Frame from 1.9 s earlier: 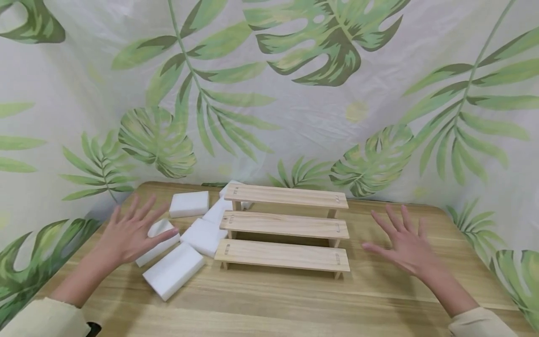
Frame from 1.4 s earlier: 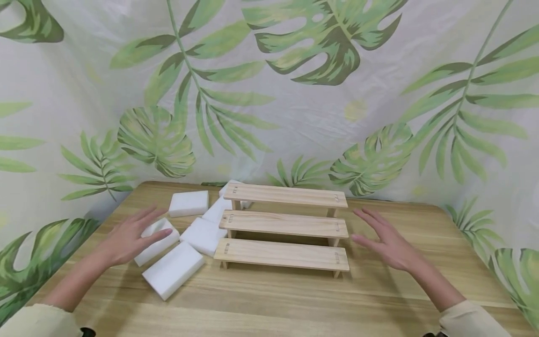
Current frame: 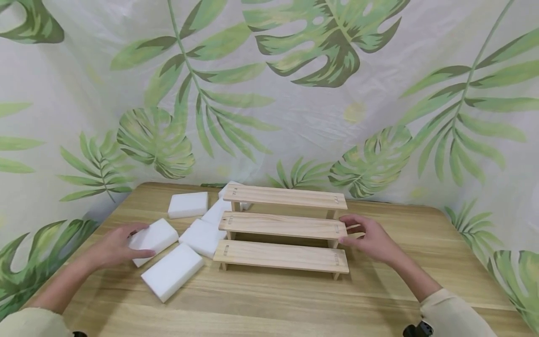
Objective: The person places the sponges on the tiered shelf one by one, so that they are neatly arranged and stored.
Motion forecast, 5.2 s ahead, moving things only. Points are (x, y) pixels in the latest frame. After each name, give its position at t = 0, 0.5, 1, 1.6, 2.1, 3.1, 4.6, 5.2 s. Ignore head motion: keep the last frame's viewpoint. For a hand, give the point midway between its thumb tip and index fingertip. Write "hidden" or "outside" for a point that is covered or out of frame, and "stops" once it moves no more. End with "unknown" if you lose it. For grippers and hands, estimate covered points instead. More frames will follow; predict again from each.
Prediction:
white rectangular sponge: (154, 242) (153, 232) (169, 215) (185, 202) (197, 196) (232, 187) (274, 185) (289, 185)
left hand: (143, 239) (142, 232) (156, 216) (172, 203) (184, 197) (217, 188) (259, 187) (272, 187)

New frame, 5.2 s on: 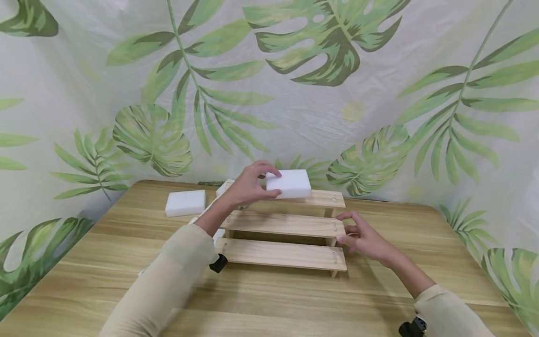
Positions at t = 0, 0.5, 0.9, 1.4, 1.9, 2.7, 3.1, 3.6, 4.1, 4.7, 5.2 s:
white rectangular sponge: (288, 183) (304, 187) (309, 189) stops
left hand: (270, 186) (286, 189) (292, 190) (291, 192) (291, 193) (287, 186) (268, 184) (234, 189) (203, 202) (172, 244) (160, 254)

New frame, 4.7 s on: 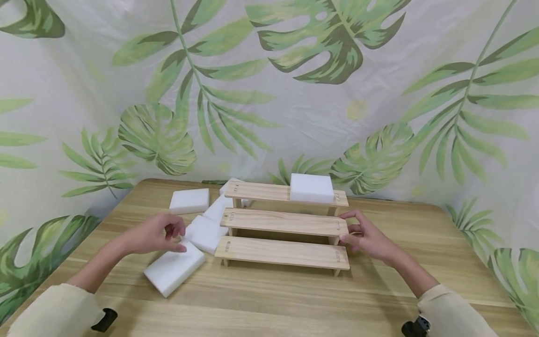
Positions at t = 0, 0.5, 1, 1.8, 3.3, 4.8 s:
white rectangular sponge: (174, 267) (169, 264) (161, 254) (151, 251) (184, 204) (229, 190)
left hand: (176, 242) (164, 251) (157, 243) (150, 246) (177, 203) (221, 190)

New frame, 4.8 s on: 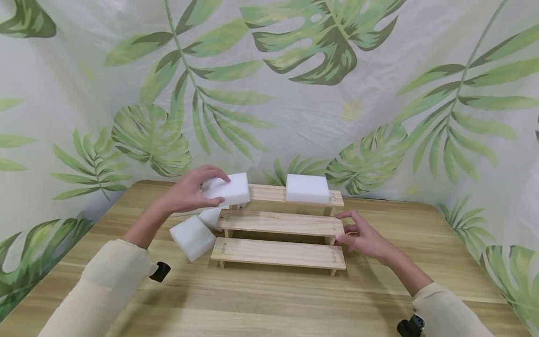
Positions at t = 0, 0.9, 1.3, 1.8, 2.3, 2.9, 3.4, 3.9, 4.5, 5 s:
white rectangular sponge: (225, 191) (246, 186) (255, 185) (262, 186) stops
left hand: (217, 191) (237, 187) (247, 187) (252, 187) (253, 187) (253, 187) (253, 187) (243, 184) (209, 194) (192, 214)

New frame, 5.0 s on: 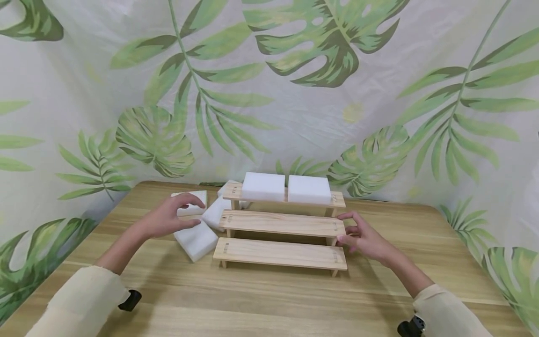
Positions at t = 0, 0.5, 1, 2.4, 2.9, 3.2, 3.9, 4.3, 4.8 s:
white rectangular sponge: (195, 239) (196, 237) (194, 242) (182, 237) (182, 222) (187, 215) (212, 212) (231, 212) (253, 217)
left hand: (194, 215) (184, 234) (182, 235) (165, 234) (166, 219) (171, 216) (194, 215) (213, 216) (235, 219)

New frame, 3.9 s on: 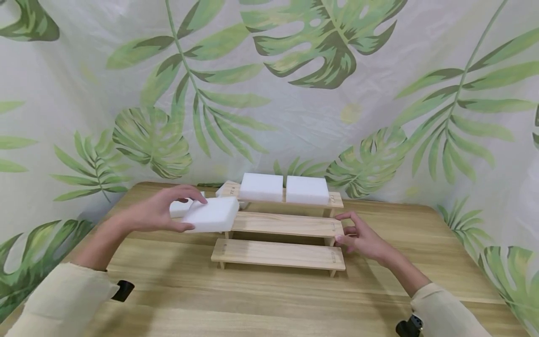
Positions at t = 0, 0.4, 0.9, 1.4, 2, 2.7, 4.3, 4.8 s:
white rectangular sponge: (209, 214) (229, 214) (251, 219) (269, 222) (280, 226) (301, 228) (306, 222) (307, 221)
left hand: (192, 216) (211, 217) (233, 220) (251, 222) (262, 225) (280, 229) (283, 224) (284, 221)

